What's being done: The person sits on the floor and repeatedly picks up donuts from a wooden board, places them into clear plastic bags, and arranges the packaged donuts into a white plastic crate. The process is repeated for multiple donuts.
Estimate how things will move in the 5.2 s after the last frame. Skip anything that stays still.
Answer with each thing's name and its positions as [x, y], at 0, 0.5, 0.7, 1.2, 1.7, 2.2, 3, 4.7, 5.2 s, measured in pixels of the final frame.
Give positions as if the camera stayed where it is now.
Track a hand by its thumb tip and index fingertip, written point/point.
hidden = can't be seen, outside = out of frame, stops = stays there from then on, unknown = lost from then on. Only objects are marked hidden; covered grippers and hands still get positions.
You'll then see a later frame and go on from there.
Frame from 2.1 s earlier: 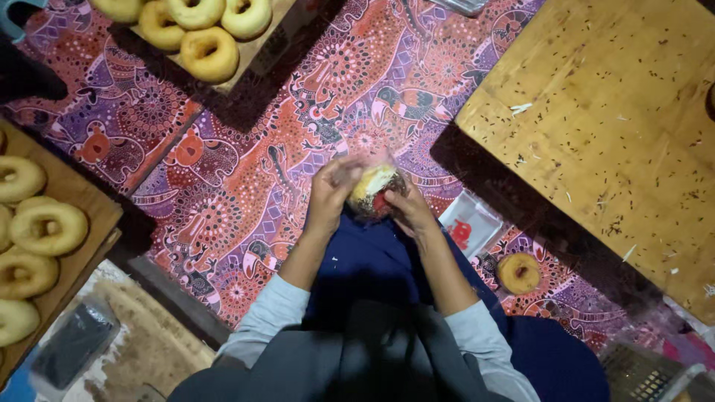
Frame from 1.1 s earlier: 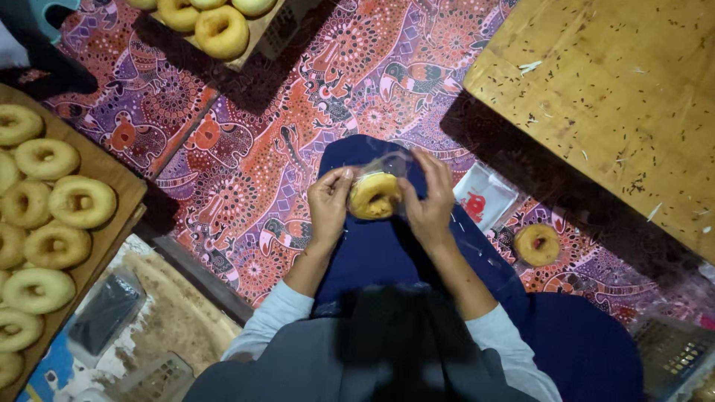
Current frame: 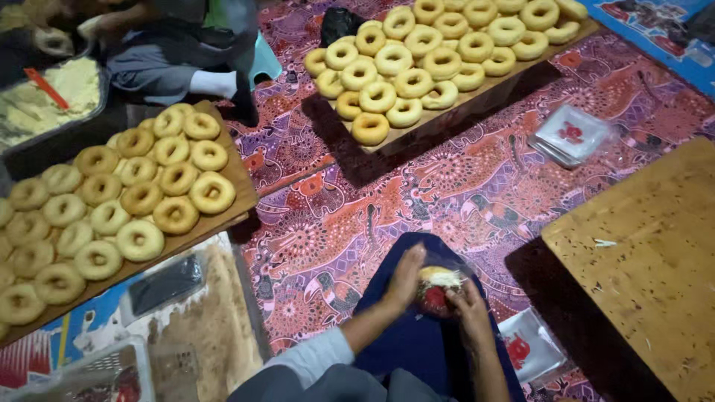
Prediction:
bagged donut with sprinkles and cheese: [439, 290] [439, 256] [430, 291] [547, 353] [575, 393] [603, 392] outside hidden hidden
left hand: [421, 256]/[420, 244] [412, 253]/[411, 261] [416, 268]/[404, 279] [534, 350]/[532, 344] [578, 390]/[573, 391] [603, 383]/[600, 376] outside [493, 368]/[496, 350] [477, 361]/[480, 343]
right hand: [447, 288]/[452, 273] [471, 264]/[470, 272] [466, 281]/[468, 293] [565, 355]/[558, 350] [607, 399]/[609, 400] outside outside outside [563, 356]/[565, 359]

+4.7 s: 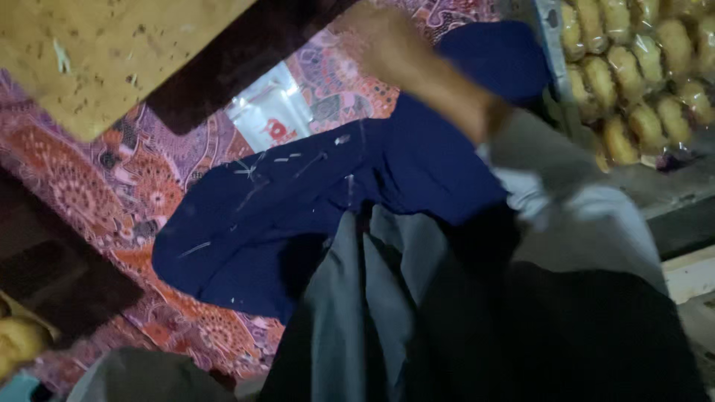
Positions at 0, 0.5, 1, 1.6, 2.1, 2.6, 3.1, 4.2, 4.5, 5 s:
chocolate sprinkle and cheese donut: hidden hidden hidden outside outside outside outside outside [36, 199] [144, 376]
clear plastic bag with red logo: hidden [274, 115] [291, 130] [274, 107] [260, 132] [225, 6] [140, 27] [99, 39] [136, 122] [216, 282]
left hand: [246, 259]/[235, 246] [251, 262]/[237, 252] [247, 161]/[227, 149] [262, 130]/[251, 123] [186, 126]/[181, 119] [206, 94]/[188, 85] [39, 27]/[32, 27] [120, 107]/[32, 136] [163, 209]/[120, 205] [157, 322]/[160, 308]
right hand: [365, 29]/[358, 19] [282, 101]/[285, 98] [291, 110]/[286, 94] [265, 109]/[263, 89] [190, 128]/[179, 120] [164, 74]/[105, 11] outside [73, 91]/outside [114, 170]/[49, 118] [161, 332]/[163, 325]

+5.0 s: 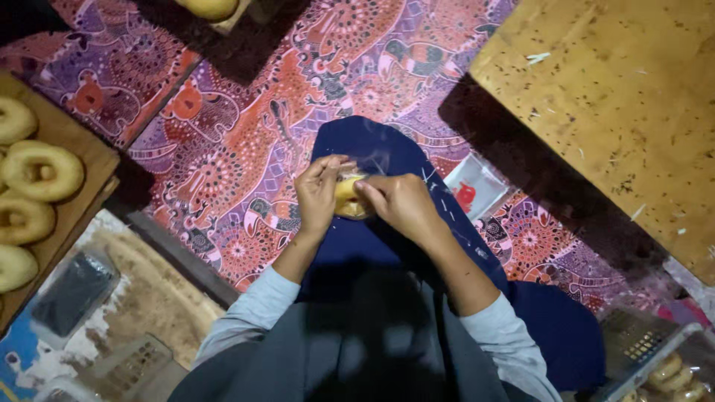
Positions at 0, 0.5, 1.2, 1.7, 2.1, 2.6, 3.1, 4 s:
chocolate sprinkle and cheese donut: [351, 194] [360, 198] [381, 181] [386, 181] [417, 186] [407, 183] [513, 222] hidden
clear plastic bag with red logo: [353, 190] [362, 196] [383, 176] [382, 179] [404, 185] [391, 184] [508, 223] hidden
clear plastic bag with red logo: [474, 188] [474, 188] [474, 188] [474, 188] [474, 188] [474, 188] [474, 188] [521, 190]
left hand: [336, 159]/[347, 157] [353, 177]/[358, 169] [360, 173]/[367, 165] [327, 156]/[350, 146] [384, 165]/[385, 171] [378, 192]/[371, 198] [475, 184]/[487, 176] [525, 188]/[529, 145]
right hand: [364, 182]/[365, 179] [375, 164]/[366, 138] [430, 145]/[438, 118] [407, 173]/[394, 161] [437, 163]/[427, 164] [413, 204]/[412, 202] [529, 218]/[544, 213] [528, 185]/[524, 180]

